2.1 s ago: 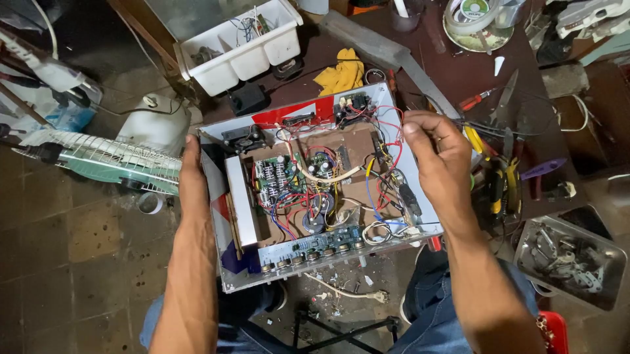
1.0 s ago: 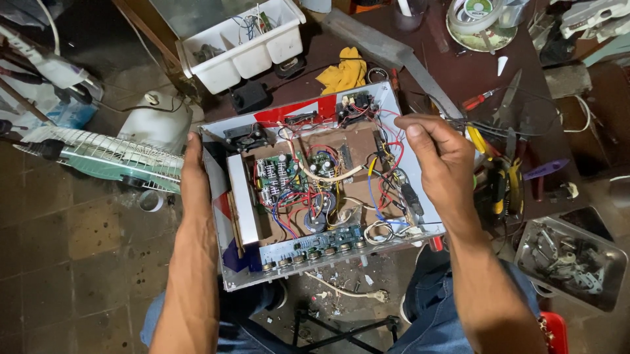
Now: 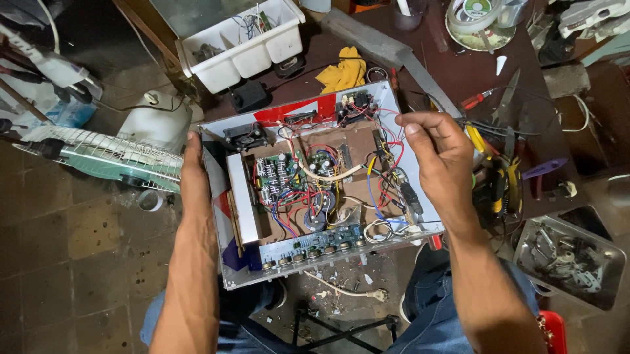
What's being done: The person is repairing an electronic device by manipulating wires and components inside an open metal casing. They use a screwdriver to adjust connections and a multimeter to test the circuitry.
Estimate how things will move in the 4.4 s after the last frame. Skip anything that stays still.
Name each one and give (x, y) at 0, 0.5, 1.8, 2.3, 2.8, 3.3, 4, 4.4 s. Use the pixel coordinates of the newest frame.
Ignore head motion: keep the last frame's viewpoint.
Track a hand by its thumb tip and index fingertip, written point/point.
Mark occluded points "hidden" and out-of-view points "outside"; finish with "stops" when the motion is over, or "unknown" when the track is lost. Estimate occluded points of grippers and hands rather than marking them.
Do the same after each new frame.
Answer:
left hand: (188, 135)/(194, 140) (190, 130)/(192, 139) (189, 132)/(194, 140) (196, 122)/(201, 134) (191, 132)/(200, 139) stops
right hand: (412, 127)/(404, 116) (405, 129)/(400, 122) (410, 125)/(407, 113) (404, 130)/(401, 123) (413, 129)/(408, 120) (404, 138)/(402, 127) (402, 138)/(403, 129) (406, 137)/(404, 134)

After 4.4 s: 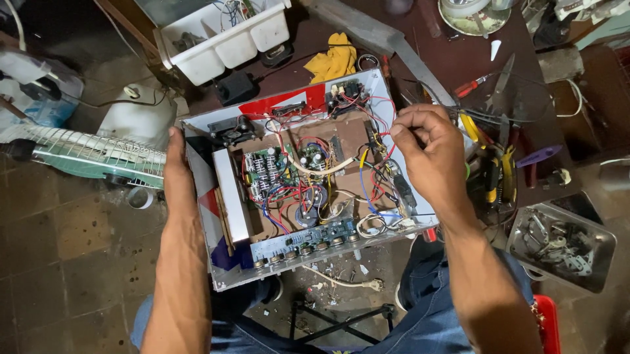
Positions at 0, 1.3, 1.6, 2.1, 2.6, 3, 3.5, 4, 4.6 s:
yellow and black pliers: (500, 164) (500, 164) (508, 164) (514, 159) (523, 144) (469, 96) (408, 111) (413, 102) (376, 91)
thin red wire: (392, 104) (382, 143) (382, 143) (382, 143) hidden hidden hidden hidden hidden
left hand: (171, 130)/(179, 135) (181, 130)/(206, 124) (170, 127)/(164, 125) (382, 191)/(379, 171) (428, 130)/(405, 107) (387, 143)/(387, 120) (386, 149)/(380, 137) (416, 161)/(381, 125) (419, 162)/(370, 123)
right hand: (398, 129)/(396, 126) (540, 142)/(551, 136) (479, 173)/(514, 179) (523, 173)/(528, 190) (518, 193)/(519, 151) (475, 135)/(470, 91) (435, 148)/(447, 152) (449, 131)/(459, 134) (396, 98)/(403, 105)

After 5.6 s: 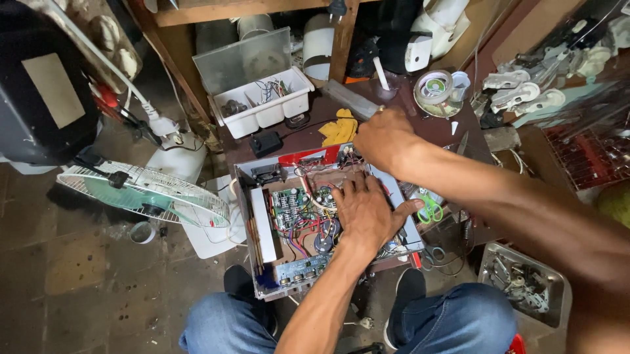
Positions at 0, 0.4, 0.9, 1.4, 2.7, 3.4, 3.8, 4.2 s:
yellow and black pliers: hidden hidden hidden hidden (479, 152) (500, 177) (526, 183) (526, 183)
left hand: (423, 204)/(373, 185) (422, 195)/(373, 184) (424, 191)/(374, 183) (424, 198)/(377, 187) (374, 205)/(374, 190) (398, 182)/(397, 178) (401, 188)/(402, 183) (408, 188)/(404, 180)
right hand: (375, 142)/(384, 149) (375, 135)/(382, 137) (370, 128)/(376, 138) (373, 126)/(377, 141) (440, 161)/(450, 150) (453, 184)/(454, 175) (459, 189)/(457, 176) (429, 219)/(412, 214)

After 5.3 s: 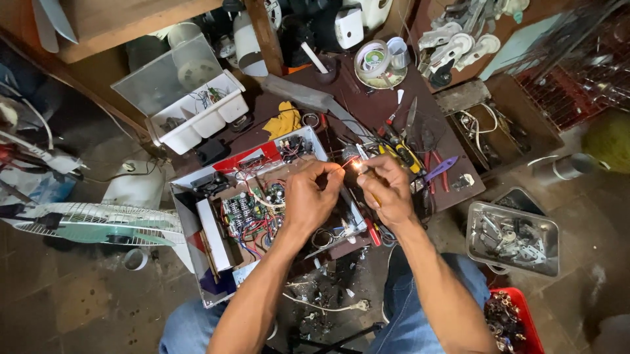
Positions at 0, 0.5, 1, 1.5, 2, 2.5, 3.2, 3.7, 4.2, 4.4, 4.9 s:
yellow lighter: (366, 183) (365, 182) (365, 183) (365, 183) (365, 180) (373, 184) (371, 181) (399, 184) (372, 195) (365, 199) (347, 200)
thin red wire: (344, 166) (344, 168) (344, 168) (343, 168) (343, 168) (348, 173) (353, 182) (340, 174) (340, 195) (336, 197) (318, 198)
left hand: (343, 175)/(343, 175) (344, 178)/(344, 177) (343, 178)/(344, 179) (341, 177)/(341, 177) (341, 177)/(343, 178) (346, 184)/(347, 183) (347, 192)/(348, 191) (336, 185)/(335, 184) (334, 206)/(333, 205) (334, 206)/(333, 205) (283, 190)/(283, 183)
right hand: (360, 179)/(361, 163) (357, 177)/(364, 163) (357, 178)/(363, 164) (357, 178)/(363, 164) (356, 177)/(362, 161) (364, 169)/(358, 169) (366, 175)/(365, 171) (392, 196)/(387, 185) (347, 191)/(345, 184) (344, 190)/(338, 193) (329, 198)/(331, 197)

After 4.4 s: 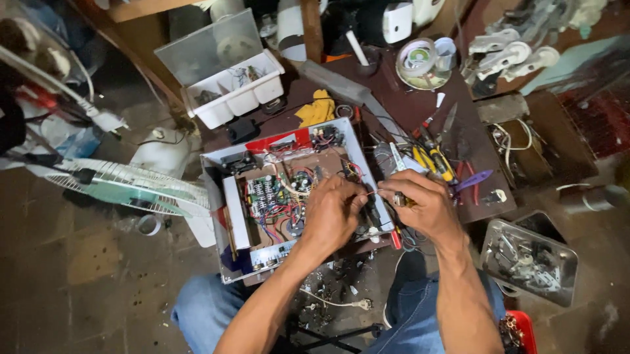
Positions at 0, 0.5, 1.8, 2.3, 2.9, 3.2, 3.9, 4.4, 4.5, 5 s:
yellow lighter: (403, 200) (382, 198) (315, 166) (317, 158) (324, 163) (317, 168) stops
thin red wire: (370, 194) (353, 191) (301, 160) (299, 162) (301, 161) (298, 161) stops
left hand: (365, 203)/(365, 201) (316, 178)/(316, 171) (301, 164)/(297, 159) (302, 171)/(294, 160) (302, 168)/(292, 163) (300, 170)/(289, 163) (304, 176)/(291, 165) (301, 170)/(291, 164) stops
right hand: (381, 187)/(375, 189) (365, 193)/(366, 192) (313, 173)/(314, 163) (307, 172)/(308, 168) (315, 164)/(303, 158) (322, 167)/(303, 159) (321, 162)/(305, 159) (319, 162)/(305, 163) (318, 164)/(306, 164) (317, 160)/(299, 158)

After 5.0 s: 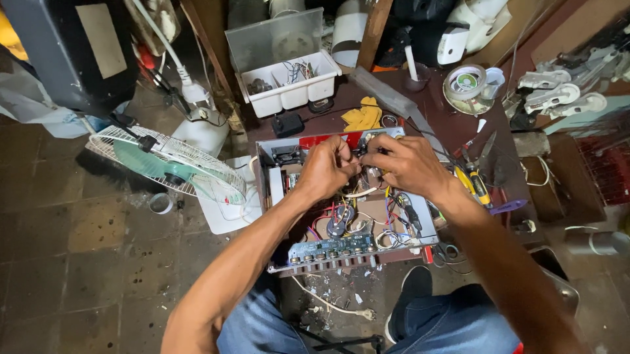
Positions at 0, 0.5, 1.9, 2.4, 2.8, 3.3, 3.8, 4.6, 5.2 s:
yellow lighter: (379, 173) (378, 175) (385, 155) (367, 177) (380, 155) (371, 164) (375, 180) (378, 177) (381, 152)
right hand: (381, 165)/(366, 161) (379, 166)/(366, 163) (371, 162)/(371, 158) (372, 171)/(370, 167) (359, 168)/(366, 164) (366, 178)/(366, 166) (378, 168)/(371, 166) (377, 173)/(367, 167) (363, 161)/(370, 172)

